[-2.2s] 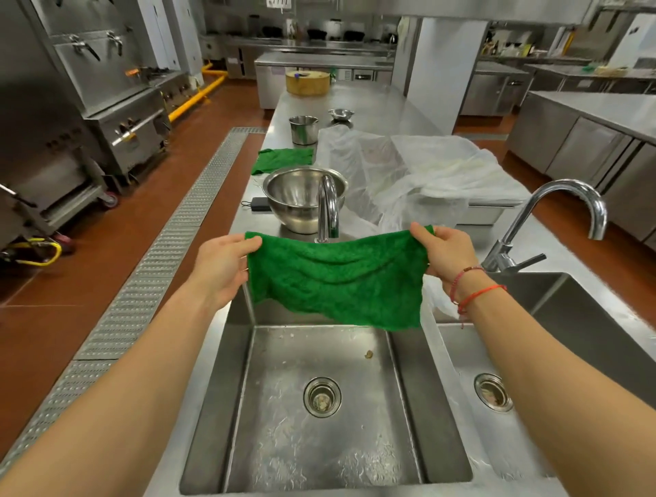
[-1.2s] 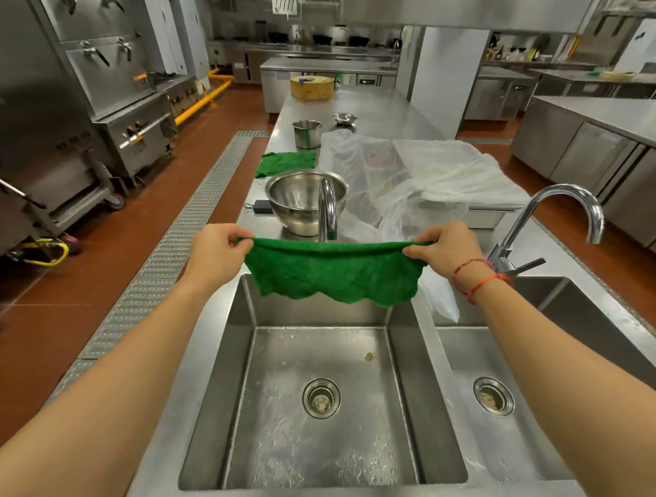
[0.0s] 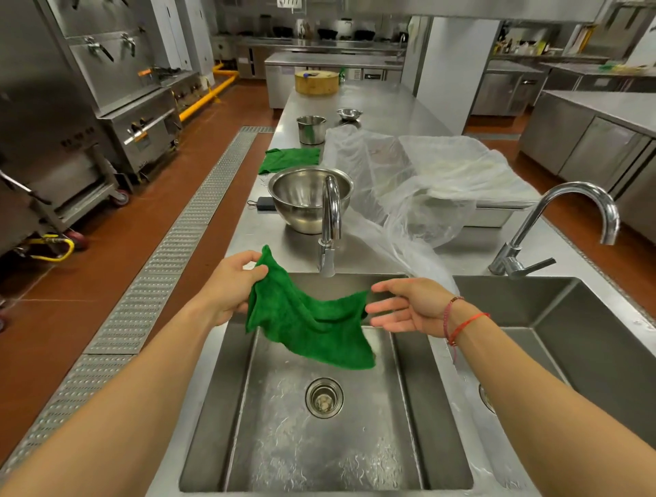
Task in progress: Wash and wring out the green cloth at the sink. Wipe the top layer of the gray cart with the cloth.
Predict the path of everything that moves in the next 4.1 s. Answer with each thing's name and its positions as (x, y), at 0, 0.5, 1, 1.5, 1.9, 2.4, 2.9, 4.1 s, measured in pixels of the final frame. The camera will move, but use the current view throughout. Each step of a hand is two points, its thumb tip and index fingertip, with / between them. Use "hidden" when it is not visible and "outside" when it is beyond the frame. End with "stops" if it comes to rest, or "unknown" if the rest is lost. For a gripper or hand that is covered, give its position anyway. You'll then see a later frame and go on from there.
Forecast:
green cloth: (310, 324) (274, 294) (319, 300) (372, 292) (437, 262) (583, 309) hidden hidden
left hand: (266, 267)/(273, 269) (293, 243)/(306, 245) (295, 241)/(288, 233) (343, 244)/(363, 268) (408, 225)/(409, 228) (541, 264)/(563, 233) outside unknown
right hand: (384, 287)/(372, 291) (317, 319)/(313, 274) (328, 284)/(306, 280) (400, 243)/(362, 244) (477, 247)/(464, 251) outside unknown

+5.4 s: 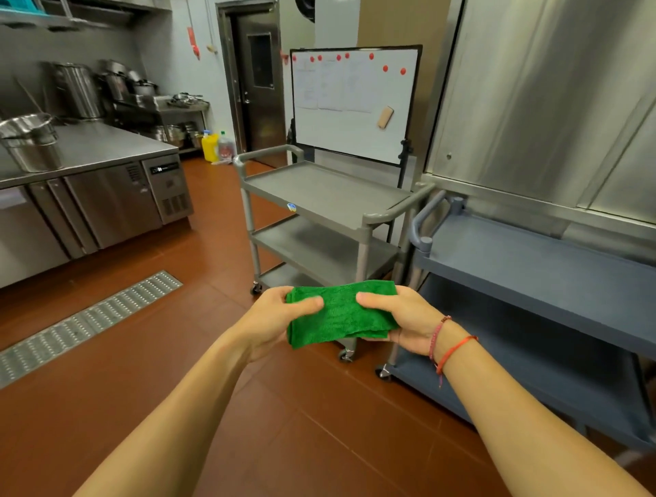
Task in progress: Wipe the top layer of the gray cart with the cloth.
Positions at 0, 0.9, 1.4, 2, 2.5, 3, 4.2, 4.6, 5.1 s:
green cloth: (340, 314) (247, 194) (271, 170) (275, 168) (282, 163) (261, 181) (275, 176) (258, 183) (286, 175)
left hand: (319, 306)/(320, 302) (231, 195)/(240, 192) (254, 172)/(256, 174) (254, 162)/(255, 164) (256, 163)/(257, 163) (259, 163)/(262, 164) (265, 172)/(263, 178) stops
right hand: (355, 304)/(349, 296) (254, 185)/(247, 184) (280, 161)/(273, 159) (282, 159)/(280, 160) (282, 157)/(281, 162) (263, 177)/(265, 176) (269, 176)/(276, 174) (255, 182)/(260, 184) (285, 172)/(291, 174)

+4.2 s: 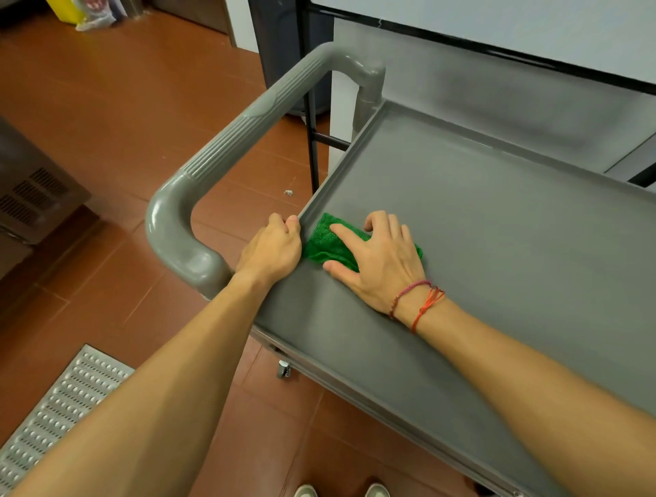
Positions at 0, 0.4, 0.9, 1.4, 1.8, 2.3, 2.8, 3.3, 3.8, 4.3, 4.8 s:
green cloth: (346, 244) (305, 331) (367, 204) (293, 299) (392, 165) (344, 214) (413, 131) (374, 173) (408, 175) (492, 155) (424, 227)
left hand: (291, 215)/(285, 233) (292, 213)/(287, 233) (293, 212)/(287, 235) (314, 185)/(306, 203) (316, 184)/(321, 212) (325, 168)/(327, 196) (330, 161)/(334, 193) (333, 160)/(335, 189) (338, 159)/(337, 187) (335, 161)/(328, 187) (337, 162)/(328, 186)
right hand: (329, 260)/(340, 227) (298, 340)/(312, 320) (365, 199)/(379, 194) (289, 307)/(295, 286) (392, 162)/(402, 155) (346, 214)/(352, 205) (413, 128)/(422, 122) (381, 172)/(379, 166) (411, 173)/(413, 176) (504, 153)/(502, 140) (439, 232)/(426, 218)

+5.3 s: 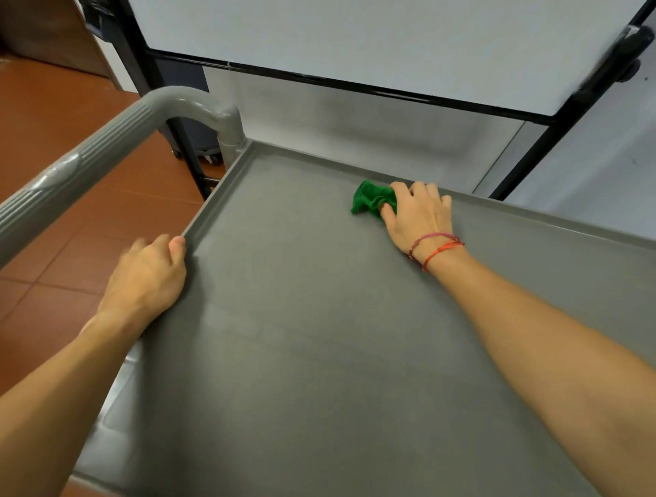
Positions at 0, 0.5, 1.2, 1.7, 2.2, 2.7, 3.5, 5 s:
green cloth: (378, 199) (376, 200) (373, 229) (342, 263) (359, 255) (300, 434) outside outside
left hand: (175, 237)/(174, 264) (257, 291)/(258, 271) (262, 295)/(261, 267) (259, 301)/(258, 269) (257, 314)/(258, 279) (266, 333)/(262, 291) (261, 362)/(261, 320) (269, 473)/(262, 413)
right hand: (387, 202)/(397, 192) (393, 207)/(395, 191) (395, 224)/(381, 212) (355, 267)/(353, 261) (370, 258)/(369, 241) (327, 439)/(306, 413) outside outside

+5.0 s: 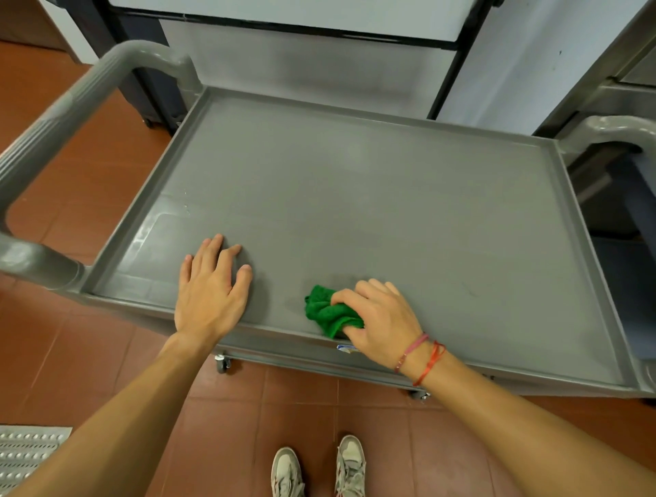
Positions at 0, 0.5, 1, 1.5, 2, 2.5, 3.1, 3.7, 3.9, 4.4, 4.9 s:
green cloth: (335, 312) (345, 276) (338, 289) (357, 244) (356, 270) (341, 260) (336, 247) (339, 219) (340, 212) (336, 206) (358, 122)
left hand: (243, 266)/(238, 247) (306, 266)/(303, 249) (308, 269)/(304, 250) (308, 270)/(304, 250) (307, 272)/(305, 251) (306, 274)/(304, 250) (315, 260)/(302, 242) (315, 229)/(305, 210) (314, 234)/(303, 213) stops
right hand: (348, 323)/(335, 304) (364, 282)/(350, 260) (349, 298)/(341, 279) (367, 255)/(362, 240) (355, 287)/(349, 263) (347, 257)/(351, 247) (332, 245)/(345, 237) (336, 224)/(348, 217) (340, 211)/(350, 203) (337, 211)/(346, 205) (361, 115)/(371, 112)

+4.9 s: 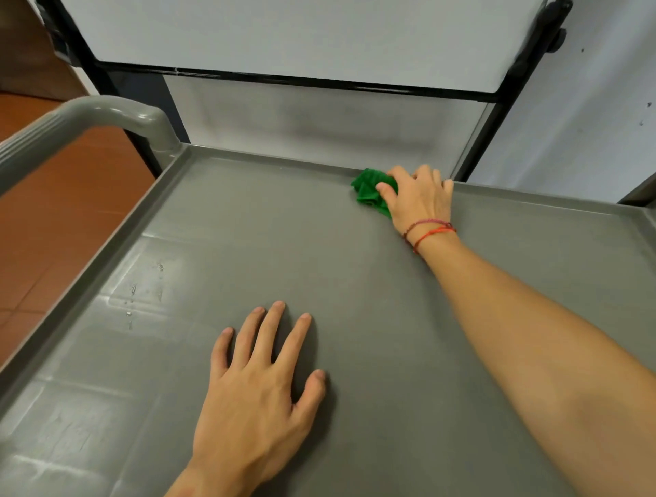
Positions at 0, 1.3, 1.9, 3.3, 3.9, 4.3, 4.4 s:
green cloth: (377, 191) (373, 297) (400, 230) outside outside (507, 368) (497, 344)
left hand: (316, 374)/(302, 323) (315, 377)/(298, 327) (313, 369)/(298, 321) (314, 357)/(303, 316) outside (508, 377)/(485, 346) (497, 347)/(470, 320)
right hand: (382, 182)/(393, 177) (386, 301)/(384, 289) (411, 229)/(408, 220) outside outside/(603, 471) (593, 492)/(593, 468) (598, 495)/(597, 469)

